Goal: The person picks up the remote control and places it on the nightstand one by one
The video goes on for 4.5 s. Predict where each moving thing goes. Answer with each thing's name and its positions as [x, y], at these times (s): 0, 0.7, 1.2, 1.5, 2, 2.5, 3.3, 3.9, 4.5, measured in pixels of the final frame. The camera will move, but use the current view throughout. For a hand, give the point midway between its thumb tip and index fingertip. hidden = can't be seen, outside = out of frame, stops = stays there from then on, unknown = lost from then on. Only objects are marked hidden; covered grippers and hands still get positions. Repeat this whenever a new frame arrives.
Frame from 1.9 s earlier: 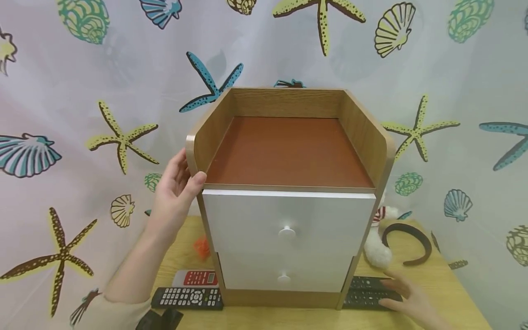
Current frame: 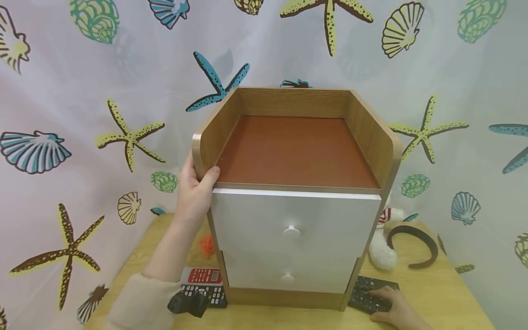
long black remote control: [377, 304] [377, 306] [377, 307] [380, 308] [394, 312] [407, 312] [411, 295] [396, 268] [363, 222]
right hand: [343, 289] [342, 291] [343, 292] [348, 293] [365, 297] [376, 296] [381, 280] [364, 259] [334, 219]

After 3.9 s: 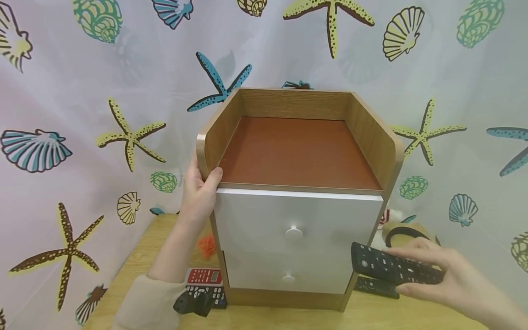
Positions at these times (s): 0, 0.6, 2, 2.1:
long black remote control: [398, 268] [366, 223] [314, 130] [313, 129]
right hand: [365, 259] [337, 219] [283, 133] [282, 132]

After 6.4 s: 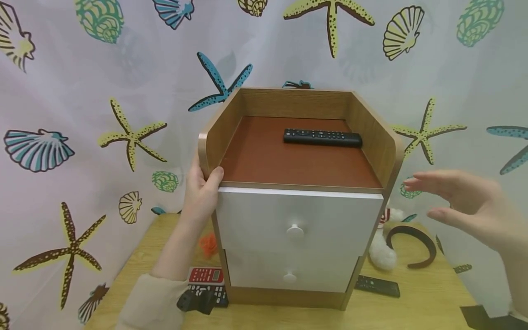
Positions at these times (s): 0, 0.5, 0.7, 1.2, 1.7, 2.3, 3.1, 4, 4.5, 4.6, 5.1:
right hand: [389, 192] [387, 220] [380, 227] [358, 246] [348, 256] [341, 262] [337, 269] [335, 272] [335, 272] [336, 271] [346, 269]

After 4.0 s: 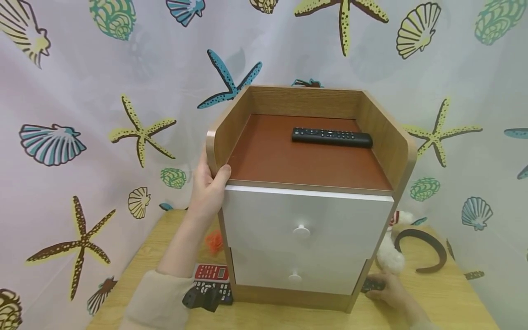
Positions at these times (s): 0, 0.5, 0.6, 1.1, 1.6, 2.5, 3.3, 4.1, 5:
black remote control with green button: [383, 287] [384, 288] [385, 287] [389, 285] [401, 283] [429, 281] [441, 266] [387, 220] [337, 146]
right hand: [341, 274] [341, 273] [342, 273] [353, 271] [367, 268] [394, 265] [400, 250] [349, 214] [301, 149]

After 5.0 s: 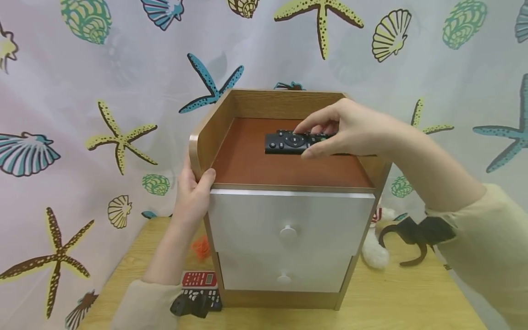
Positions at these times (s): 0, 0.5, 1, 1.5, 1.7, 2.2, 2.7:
black remote control with green button: [312, 144] [300, 126] [308, 128] [313, 139] [314, 143] [312, 148] [312, 150]
right hand: [283, 150] [267, 132] [274, 133] [279, 144] [282, 146] [280, 149] [279, 150]

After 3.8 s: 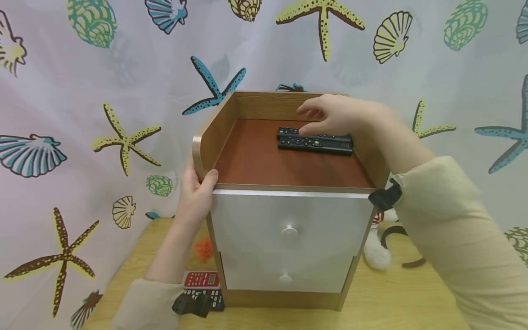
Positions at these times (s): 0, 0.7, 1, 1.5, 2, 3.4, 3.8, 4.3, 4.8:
left hand: [203, 157] [204, 157] [204, 156] [203, 157] [203, 156] [181, 226] [182, 260] [192, 280] [195, 285]
right hand: [281, 128] [361, 124] [364, 150] [345, 160] [344, 163] [345, 167] stops

